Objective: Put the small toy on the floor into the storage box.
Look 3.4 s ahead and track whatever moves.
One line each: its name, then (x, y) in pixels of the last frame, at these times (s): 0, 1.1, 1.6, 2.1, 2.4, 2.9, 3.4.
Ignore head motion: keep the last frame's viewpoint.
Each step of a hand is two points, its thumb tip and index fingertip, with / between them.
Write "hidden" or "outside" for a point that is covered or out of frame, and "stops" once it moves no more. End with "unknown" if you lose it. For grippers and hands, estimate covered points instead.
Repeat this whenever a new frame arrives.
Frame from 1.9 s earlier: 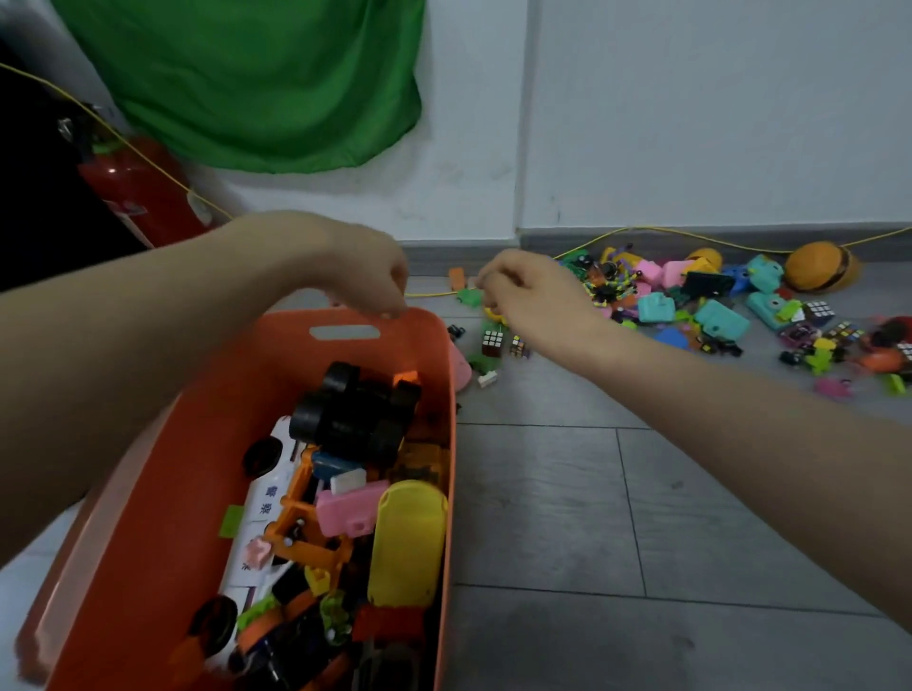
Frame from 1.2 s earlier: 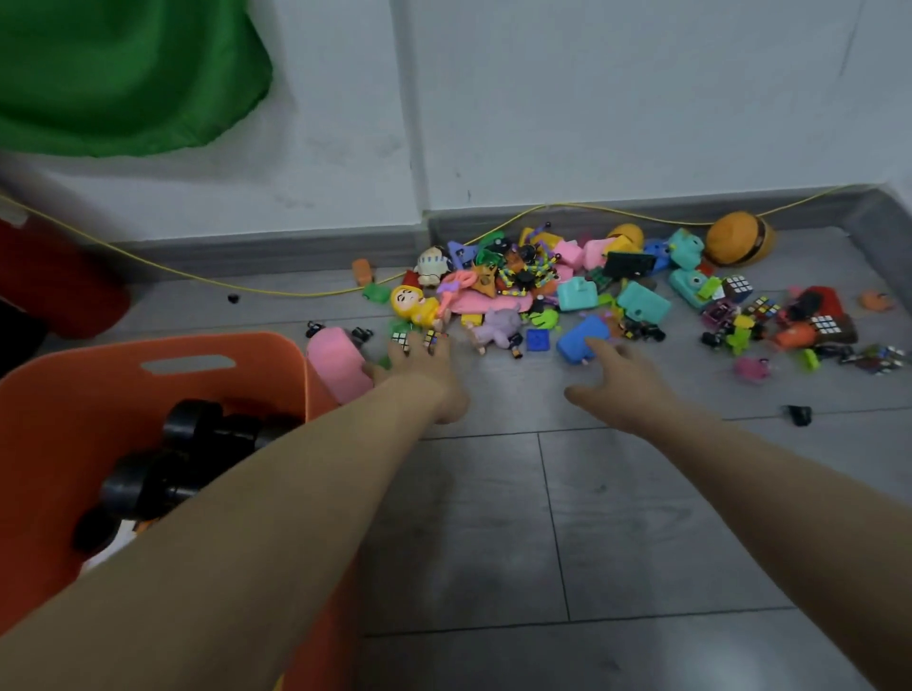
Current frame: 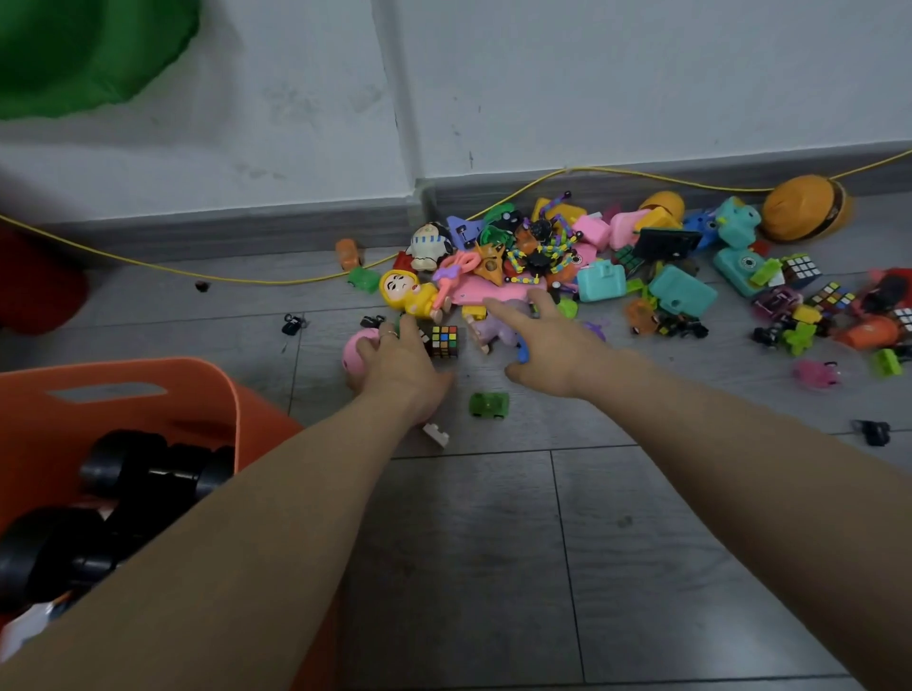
pink oval toy: (362, 353) (412, 395) (417, 379) (414, 383) (427, 374) (445, 379) (446, 372)
lilac doll figure: (494, 331) (535, 396) (494, 377) (536, 382) (564, 385) (553, 390) (563, 394)
green toy car: (489, 405) (489, 405) (464, 420) (459, 426) (465, 423) (479, 429) (479, 431)
left hand: (452, 371)/(411, 318) (452, 462)/(390, 387) (446, 452)/(437, 389) (431, 441)/(432, 402) (455, 419)/(443, 394) (490, 436)/(464, 401) (454, 438)/(458, 404)
right hand: (509, 368)/(489, 297) (509, 421)/(531, 392) (483, 437)/(472, 387) (498, 432)/(495, 400) (534, 412)/(539, 374) (531, 431)/(535, 379) (542, 410)/(556, 382)

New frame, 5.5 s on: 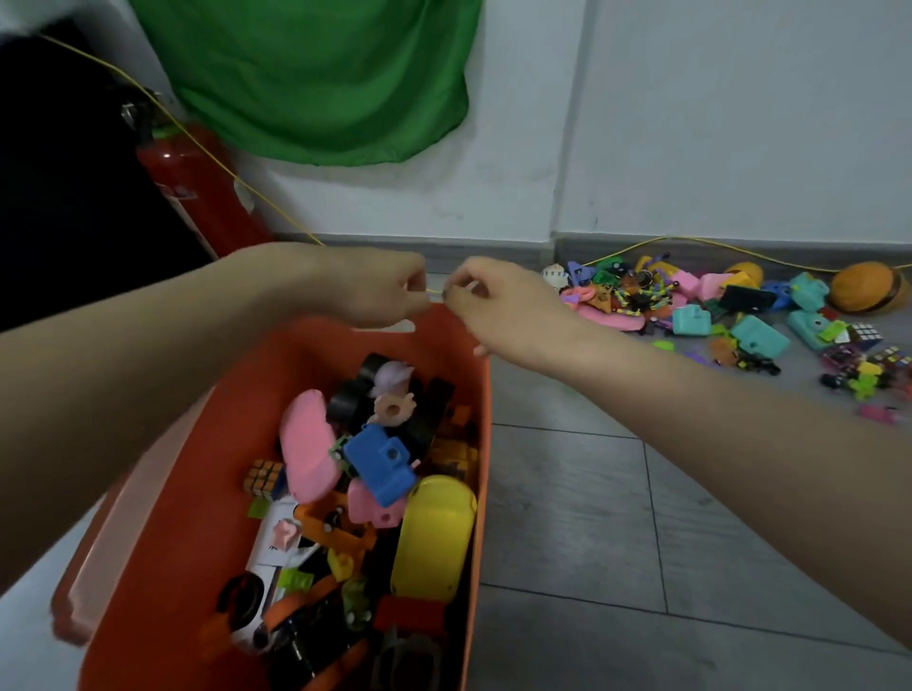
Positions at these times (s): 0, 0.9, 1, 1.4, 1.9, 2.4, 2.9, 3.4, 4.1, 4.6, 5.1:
translucent green piece: (575, 380) (575, 380) (575, 380) (575, 380) (571, 373) (576, 357) (586, 345) hidden hidden hidden hidden
blue square tile: (675, 366) (675, 366) (675, 366) (675, 366) (675, 366) (675, 366) (675, 366) (670, 364) (645, 368) (645, 388) (641, 390)
purple plastic frog: (698, 361) (698, 361) (698, 361) (698, 361) (698, 361) (698, 361) (693, 360) (681, 356) (663, 364) (685, 355) (660, 363)
left hand: (424, 303)/(415, 302) (513, 433)/(503, 415) (507, 432)/(496, 413) (529, 407)/(529, 389) (586, 371)/(552, 367) (598, 354)/(596, 370) (592, 322)/(592, 330) (601, 352)/(575, 334) (602, 365)/(585, 353) (648, 375)/(629, 364) (641, 394)/(631, 371)
right hand: (446, 285)/(441, 294) (620, 417)/(621, 399) (628, 414)/(626, 402) (647, 387)/(645, 386) (669, 381)/(676, 386) (698, 401)/(691, 405) (671, 367)/(707, 348) (662, 375)/(682, 357) (656, 366)/(664, 362) (679, 364)/(683, 348) (643, 370)/(650, 331)

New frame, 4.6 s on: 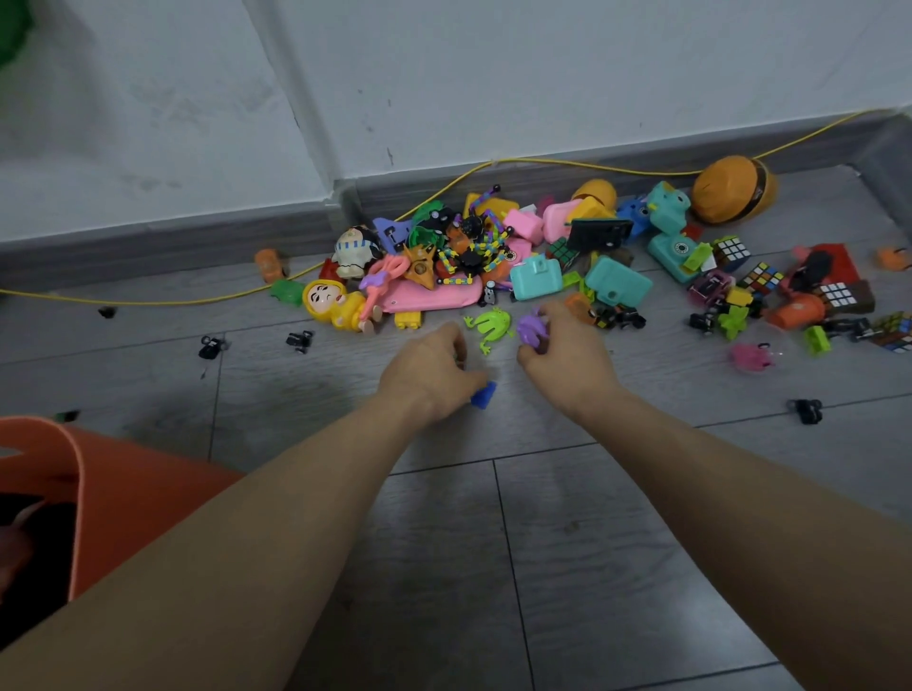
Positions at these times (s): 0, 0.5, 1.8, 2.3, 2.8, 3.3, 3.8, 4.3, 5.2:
blue square tile: (483, 393) (480, 395) outside hidden hidden hidden hidden hidden hidden
purple plastic frog: (532, 331) (507, 344) outside hidden hidden hidden hidden hidden hidden
lime plastic frog: (489, 326) (491, 329) outside hidden hidden hidden hidden hidden hidden
teal toy camera: (618, 282) (618, 282) (618, 282) (618, 282) (618, 282) (618, 282) (618, 282) (621, 281) (613, 354)
clear and pink capsule ball: (754, 356) (754, 356) (754, 356) (754, 356) (754, 356) (754, 356) (754, 356) (747, 358) (733, 360)
small black clip: (808, 410) (808, 410) (808, 410) (808, 410) (808, 410) (803, 401) (798, 390) (792, 379) hidden
small black wheeled toy: (620, 318) (620, 318) (620, 318) (620, 318) (620, 318) (620, 318) (620, 318) (637, 319) (607, 372)
left hand: (487, 372)/(463, 361) (483, 399)/(469, 368) outside outside (577, 462)/(554, 436) (718, 450)/(692, 371) (653, 390)/(625, 315) (663, 361)/(639, 268) (635, 387)/(638, 341)
right hand: (525, 344)/(529, 320) (486, 359)/(490, 300) outside (9, 413)/outside (701, 500)/(708, 427) (788, 433)/(814, 368) (788, 406)/(791, 395) (795, 337)/(802, 357) (726, 350)/(734, 336)

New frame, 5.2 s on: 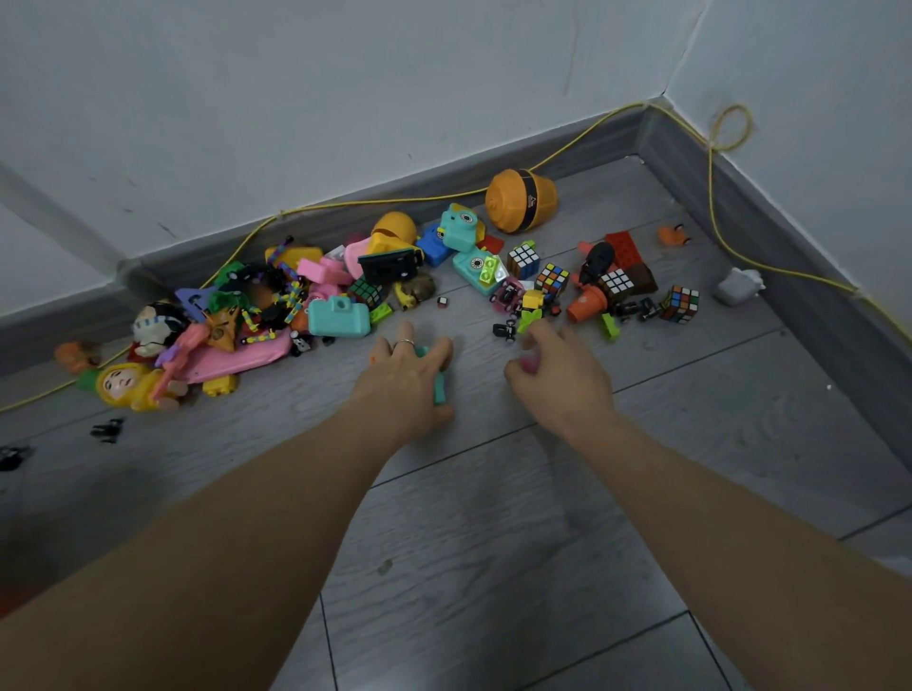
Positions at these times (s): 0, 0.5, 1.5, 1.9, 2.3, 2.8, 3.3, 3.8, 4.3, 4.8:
teal toy camera: (432, 378) (400, 364) (407, 404) (413, 449) (345, 444) (205, 434) outside outside outside hidden
clear and pink capsule ball: (529, 363) hidden hidden hidden hidden hidden (157, 350) outside outside outside
small black clip: hidden hidden hidden hidden hidden hidden (74, 454) outside hidden hidden
lime green block toy: (529, 322) (526, 326) (489, 357) (477, 376) (487, 375) (484, 360) hidden hidden hidden hidden
small black wheeled toy: (406, 400) (387, 439) (424, 445) (427, 447) (433, 442) (408, 459) hidden hidden hidden hidden
left hand: (447, 408)/(441, 362) (412, 375)/(406, 354) (418, 451)/(433, 403) (440, 473)/(424, 384) (441, 441)/(434, 412) (420, 465)/(405, 444) (52, 420)/(21, 406) outside outside (230, 468)/(233, 396)
right hand: (515, 356)/(525, 340) (512, 345)/(521, 293) (473, 391)/(484, 349) (462, 411)/(466, 369) (461, 404)/(473, 367) (446, 387)/(463, 355) (3, 380)/(33, 324) outside outside (350, 484)/(367, 411)

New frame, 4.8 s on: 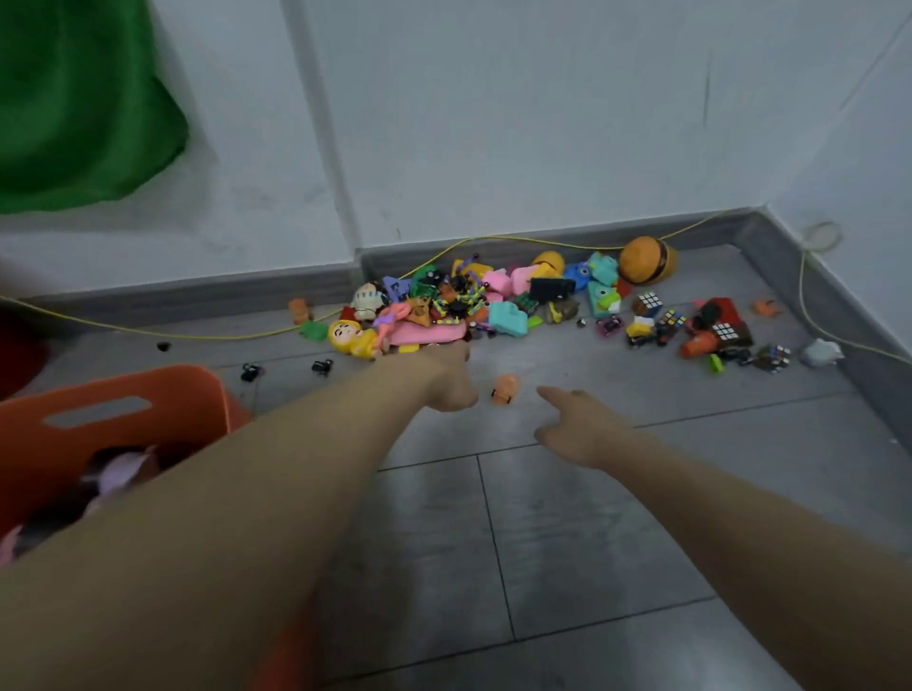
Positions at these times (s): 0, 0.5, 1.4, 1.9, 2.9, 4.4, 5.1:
yellow hooded doll: (352, 338) (352, 338) (406, 346) (412, 358) (405, 363) outside hidden
pink toy skateboard: (426, 332) (426, 332) (461, 353) (460, 370) (455, 370) outside hidden
mint toy camera: (507, 318) (507, 318) (509, 377) (520, 423) (462, 353) (13, 618) hidden
orange toy giraffe: (421, 310) (421, 310) (449, 384) (441, 400) (425, 395) outside hidden
left hand: (475, 392)/(464, 350) (441, 380)/(423, 308) (452, 393)/(441, 367) (456, 425)/(438, 346) (450, 415)/(433, 381) outside (450, 405)/(447, 380)
right hand: (536, 428)/(541, 384) (493, 399)/(494, 385) (493, 386)/(505, 361) (515, 441)/(519, 401) (448, 338)/(456, 361) outside (503, 438)/(498, 397)

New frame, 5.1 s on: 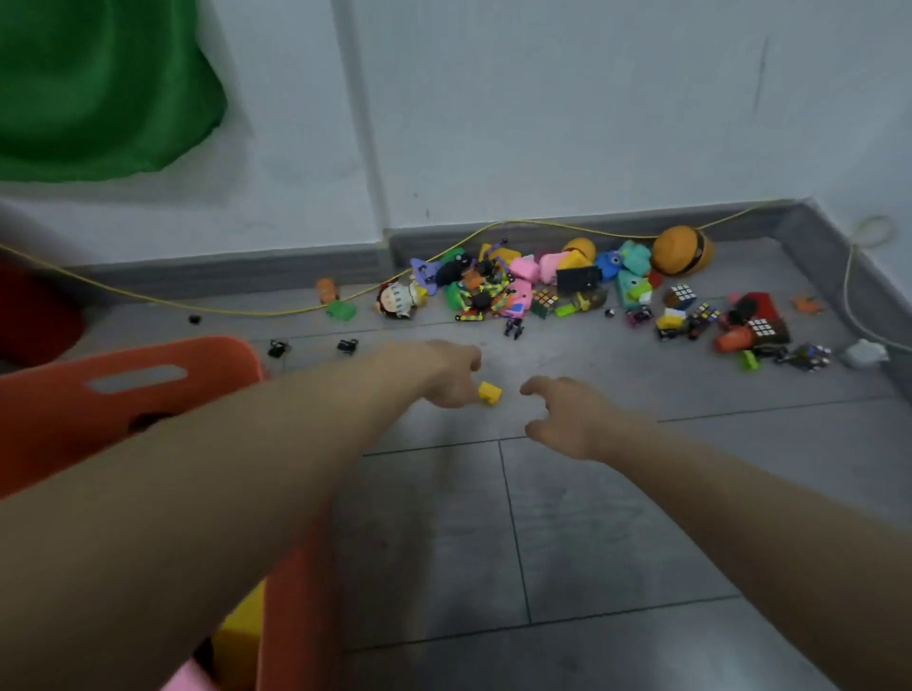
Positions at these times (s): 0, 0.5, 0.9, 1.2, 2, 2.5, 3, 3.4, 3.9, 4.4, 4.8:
small yellow block: (489, 393) (501, 393) hidden hidden hidden (587, 353) hidden hidden hidden hidden hidden
mini puzzle cube with green face: (544, 301) (544, 301) (542, 303) (555, 320) (591, 367) (676, 380) hidden hidden hidden hidden hidden
orange cone-shaped toy: (734, 339) (734, 339) (734, 339) (734, 339) (734, 339) (734, 339) (734, 339) (736, 337) (744, 356) (740, 387) (736, 412)
left hand: (475, 388)/(472, 364) (505, 397)/(499, 373) (483, 311)/(465, 302) (527, 347)/(497, 311) (544, 332)/(526, 337) (601, 348)/(618, 343) (702, 344)/(689, 343) (735, 361)/(724, 326) (739, 378)/(748, 335) (737, 400)/(748, 372) (743, 416)/(741, 387)
right hand: (527, 424)/(522, 384) (548, 359)/(549, 320) (525, 323)/(539, 282) (537, 322)/(544, 309) (586, 343)/(589, 344) (643, 352)/(639, 351) (790, 347)/(816, 356) (771, 354)/(795, 348) (762, 365)/(766, 360) (758, 381)/(753, 368) (754, 403)/(753, 391)

